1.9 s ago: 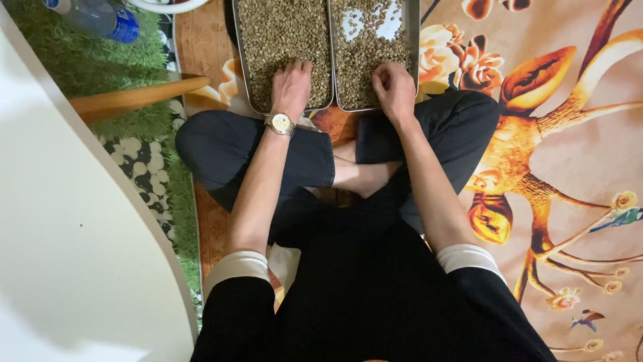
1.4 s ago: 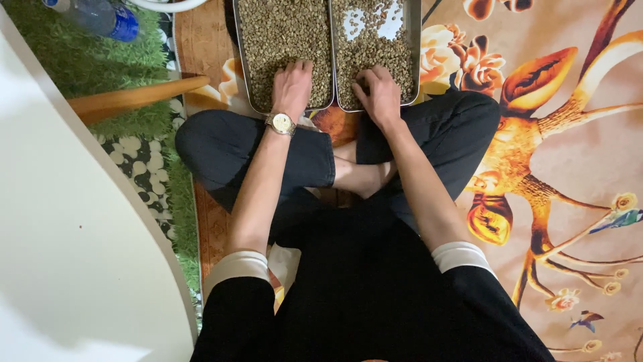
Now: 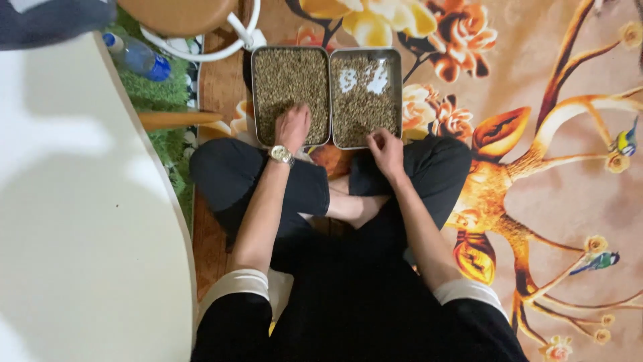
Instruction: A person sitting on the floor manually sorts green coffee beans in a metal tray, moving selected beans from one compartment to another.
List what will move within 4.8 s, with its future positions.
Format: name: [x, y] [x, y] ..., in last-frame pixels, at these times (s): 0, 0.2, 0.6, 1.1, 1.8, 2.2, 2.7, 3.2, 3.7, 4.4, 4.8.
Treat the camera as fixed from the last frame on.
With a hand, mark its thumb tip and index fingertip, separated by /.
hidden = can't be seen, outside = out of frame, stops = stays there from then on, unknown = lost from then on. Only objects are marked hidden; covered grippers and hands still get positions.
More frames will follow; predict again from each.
left hand: [309, 110]/[306, 113] [318, 122]/[316, 127] [329, 175]/[323, 172] [352, 221]/[346, 211] [340, 157]/[343, 153] [346, 149]/[346, 147] [341, 149]/[344, 145] [340, 161]/[346, 141] [344, 147]/[350, 139] [350, 143]/[360, 130] [350, 146]/[360, 135]
right hand: [368, 139]/[372, 138] [365, 144]/[368, 143] [360, 171]/[364, 167] [360, 226]/[360, 216] [401, 172]/[402, 167] [382, 156]/[377, 152] [363, 152]/[358, 146] [359, 152]/[356, 148] [361, 139]/[356, 138] [364, 141]/[360, 136] [362, 146]/[355, 139]

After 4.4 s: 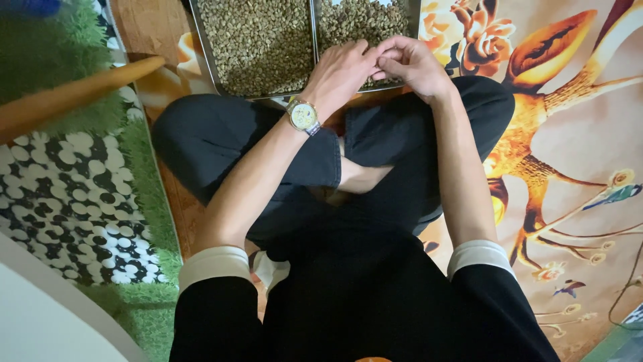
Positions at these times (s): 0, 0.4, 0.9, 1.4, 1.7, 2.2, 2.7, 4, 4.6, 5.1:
left hand: [359, 66]/[376, 45] [359, 69]/[374, 53] [370, 73]/[376, 63] [377, 53]/[376, 46] [350, 40]/[357, 26] [321, 40]/[325, 23] [345, 51]/[356, 43] [327, 23]/[334, 5] [358, 45]/[359, 42] [355, 46]/[359, 42]
right hand: [379, 63]/[374, 56] [377, 71]/[367, 60] [385, 73]/[366, 61] [390, 60]/[374, 56] [391, 51]/[373, 44] [380, 80]/[378, 68] [378, 76]/[378, 72] [371, 86]/[363, 79] [375, 90]/[363, 82] [373, 98]/[361, 84]

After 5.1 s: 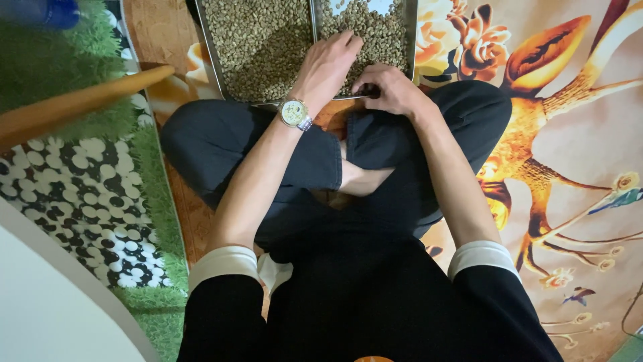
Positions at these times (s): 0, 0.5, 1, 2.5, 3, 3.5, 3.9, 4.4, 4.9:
left hand: [347, 53]/[350, 49] [348, 53]/[351, 49] [348, 57]/[352, 48] [325, 34]/[326, 3] [369, 72]/[362, 63] [364, 64]/[360, 60] [317, 43]/[326, 26] [367, 73]/[372, 53] [297, 30]/[288, 32]
right hand: [367, 102]/[355, 89] [364, 102]/[361, 92] [361, 99]/[362, 92] [370, 61]/[365, 66] [366, 70]/[365, 81] [368, 67]/[366, 80] [372, 58]/[367, 48] [370, 70]/[363, 62] [376, 69]/[375, 61]

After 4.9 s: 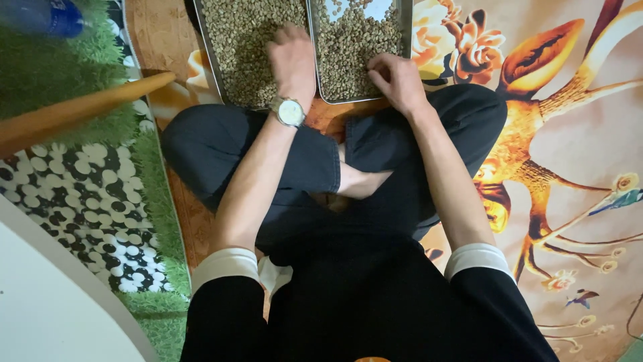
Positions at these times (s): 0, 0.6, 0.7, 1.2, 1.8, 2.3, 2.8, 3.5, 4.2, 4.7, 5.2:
left hand: [295, 39]/[287, 41] [340, 66]/[338, 56] [341, 67]/[338, 57] [338, 71]/[342, 58] [353, 76]/[348, 70] [346, 70]/[349, 68] [343, 73]/[368, 52] [335, 58]/[347, 46] [314, 12]/[306, 10] outside outside
right hand: [373, 75]/[372, 68] [371, 87]/[365, 78] [369, 87]/[364, 80] [367, 83]/[363, 76] [362, 78]/[360, 69] [359, 76]/[359, 70] [358, 79]/[361, 66] [358, 77]/[362, 67] [344, 71]/[347, 62] [335, 73]/[333, 59] [354, 38]/[343, 20]

